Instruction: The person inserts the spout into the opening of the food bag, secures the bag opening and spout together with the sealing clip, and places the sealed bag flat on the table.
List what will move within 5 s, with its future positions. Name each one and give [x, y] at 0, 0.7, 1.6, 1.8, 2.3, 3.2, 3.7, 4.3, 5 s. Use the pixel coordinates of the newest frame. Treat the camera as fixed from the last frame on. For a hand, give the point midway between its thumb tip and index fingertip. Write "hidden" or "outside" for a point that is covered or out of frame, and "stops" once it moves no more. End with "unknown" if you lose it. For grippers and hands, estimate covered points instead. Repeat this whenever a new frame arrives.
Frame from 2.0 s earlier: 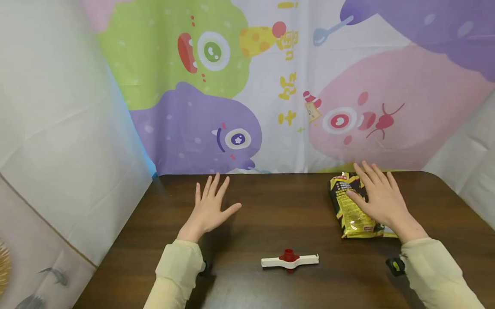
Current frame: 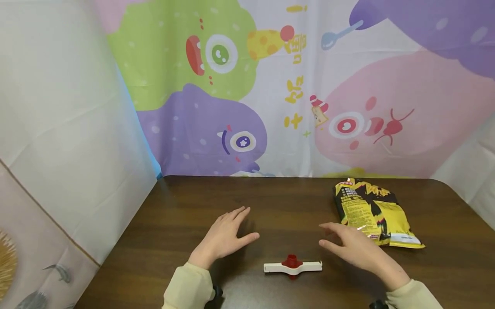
white sealing clip: [292, 270] [292, 270] [292, 267] [292, 268] [289, 256] [286, 245] [286, 241] [287, 244] [288, 247]
red plastic spout: [292, 261] [292, 261] [292, 259] [291, 258] [289, 247] [285, 236] [285, 233] [285, 236] [280, 238]
left hand: [252, 217] [268, 233] [273, 264] [271, 261] [271, 248] [270, 241] [270, 237] [274, 240] [282, 238]
right hand: [312, 229] [305, 250] [307, 263] [306, 262] [304, 251] [299, 241] [300, 237] [300, 238] [296, 241]

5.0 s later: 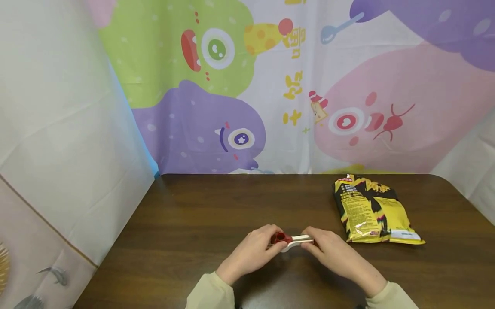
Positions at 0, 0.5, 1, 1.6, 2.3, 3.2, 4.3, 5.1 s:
white sealing clip: [288, 245] [286, 248] [284, 248] [285, 252] [285, 256] [283, 260] stops
red plastic spout: [280, 237] [279, 237] [277, 236] [278, 241] [279, 246] [279, 247] [278, 247] [275, 236]
left hand: [282, 236] [279, 236] [275, 233] [277, 236] [277, 240] [274, 238] [274, 237] [271, 227]
right hand: [296, 239] [293, 238] [293, 237] [294, 243] [295, 247] [294, 250] [295, 252] [328, 220]

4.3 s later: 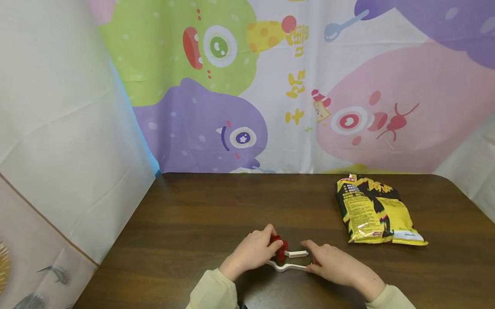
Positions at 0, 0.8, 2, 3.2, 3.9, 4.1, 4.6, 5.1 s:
red plastic spout: [280, 247] [277, 236] [275, 231] [276, 231] [278, 230] stops
left hand: [275, 237] [273, 227] [271, 222] stops
right hand: [297, 252] [330, 220] [374, 196] [387, 196] [388, 196] [391, 195] [391, 196] [387, 198]

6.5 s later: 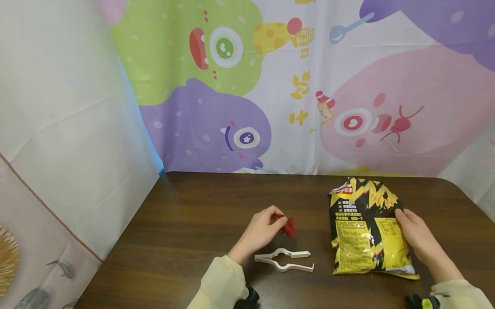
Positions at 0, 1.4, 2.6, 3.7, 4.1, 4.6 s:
red plastic spout: [288, 226] [299, 215] [308, 200] [319, 202] stops
yellow and black chip bag: [369, 227] [361, 238] [355, 244] stops
left hand: [282, 216] [292, 205] [298, 191] [310, 196] [311, 200] [313, 203]
right hand: [386, 207] [382, 216] [375, 217] [371, 215] stops

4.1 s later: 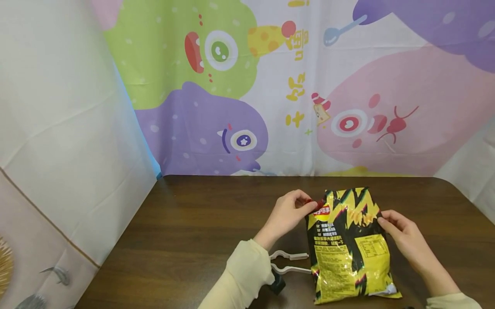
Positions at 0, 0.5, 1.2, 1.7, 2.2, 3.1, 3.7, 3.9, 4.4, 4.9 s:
red plastic spout: [318, 204] [317, 204] [315, 206] hidden hidden hidden [320, 210] [320, 211] stops
yellow and black chip bag: [349, 245] [349, 245] [349, 247] [349, 248] [350, 247] [352, 249] [353, 251] [354, 252] [355, 255] [356, 257]
left hand: [308, 201] [310, 204] [310, 205] [311, 205] [313, 205] [315, 205] [315, 205] [311, 206] [295, 217] [285, 228]
right hand: [367, 215] [368, 214] [366, 200] [343, 193] [322, 195] [320, 209] [321, 211] [322, 211] stops

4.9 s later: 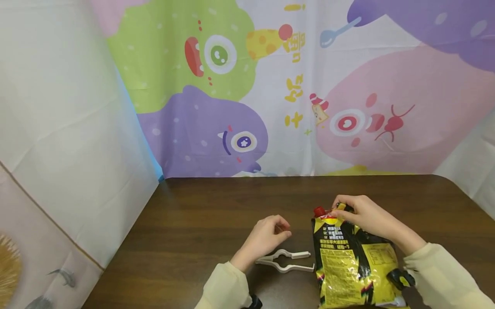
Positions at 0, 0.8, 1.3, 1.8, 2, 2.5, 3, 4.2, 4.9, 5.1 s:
white sealing clip: [285, 261] [285, 261] [283, 257] [281, 255] [281, 256] [280, 253] [279, 245] [297, 226] [309, 227] [310, 226]
left hand: [286, 227] [277, 246] [274, 249] [273, 248] [273, 252] [267, 253] [266, 240] [283, 227] [295, 226] [297, 225]

